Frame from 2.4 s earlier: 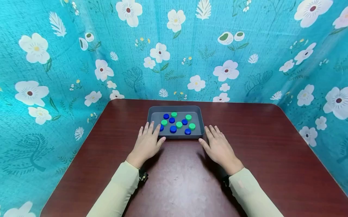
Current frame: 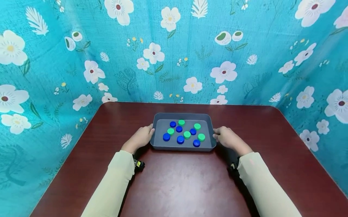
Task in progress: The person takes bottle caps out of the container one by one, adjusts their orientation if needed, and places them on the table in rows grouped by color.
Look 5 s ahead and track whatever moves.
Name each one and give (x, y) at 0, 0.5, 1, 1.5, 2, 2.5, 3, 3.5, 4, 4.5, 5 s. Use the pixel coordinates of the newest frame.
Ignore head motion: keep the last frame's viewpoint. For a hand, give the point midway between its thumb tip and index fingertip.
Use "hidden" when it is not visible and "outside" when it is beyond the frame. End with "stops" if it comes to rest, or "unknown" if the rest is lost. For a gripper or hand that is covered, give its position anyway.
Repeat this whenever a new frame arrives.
right hand: (217, 132) (219, 134) (218, 135) (219, 134) (219, 135) (217, 127) (200, 123) (191, 134) stops

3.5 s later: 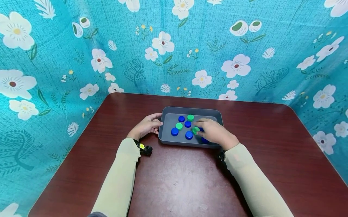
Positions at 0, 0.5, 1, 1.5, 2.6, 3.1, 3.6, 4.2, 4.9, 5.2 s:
green bottle cap: (196, 130) (196, 130) (197, 130) (197, 130) (191, 127) (192, 124) (182, 129) (174, 137) (167, 147) (166, 149)
right hand: (198, 129) (197, 129) (199, 130) (199, 130) (193, 128) (193, 125) (185, 131) (176, 138) (169, 149) (168, 150)

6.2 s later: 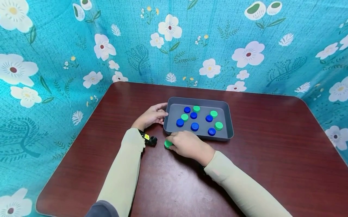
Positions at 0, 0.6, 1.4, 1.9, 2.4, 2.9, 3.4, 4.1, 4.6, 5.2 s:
right hand: (172, 146) (172, 148) (173, 143) (184, 133) (203, 126) (218, 117) (222, 121) (219, 126) (219, 126) (218, 121)

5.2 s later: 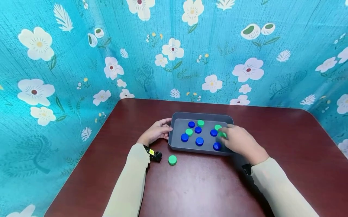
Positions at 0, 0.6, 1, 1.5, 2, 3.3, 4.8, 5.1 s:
green bottle cap: (222, 135) (218, 139) (208, 145) (197, 150) (192, 152) (183, 158) (183, 161) (183, 161)
right hand: (222, 135) (218, 140) (207, 146) (196, 151) (192, 153) (184, 159) (183, 163) (184, 162)

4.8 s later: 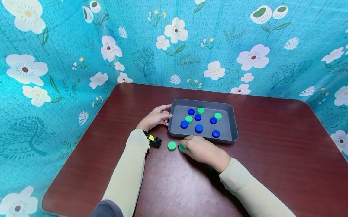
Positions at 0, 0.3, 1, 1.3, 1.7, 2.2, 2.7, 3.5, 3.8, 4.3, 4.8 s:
right hand: (183, 149) (183, 148) (183, 148) (183, 146) (186, 141) (190, 127) (192, 115) (187, 119) (189, 120) (189, 121) (194, 118)

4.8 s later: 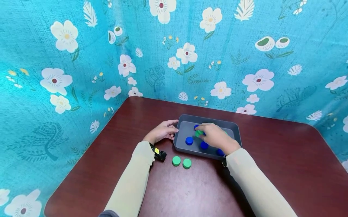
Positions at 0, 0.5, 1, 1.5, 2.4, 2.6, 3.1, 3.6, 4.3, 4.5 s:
green bottle cap: (199, 133) (203, 135) (203, 139) (199, 142) (198, 153) (199, 155) (199, 159) (198, 161) (196, 163) (196, 164)
right hand: (199, 134) (203, 135) (204, 140) (199, 143) (197, 154) (198, 156) (198, 160) (197, 163) (195, 166) (196, 166)

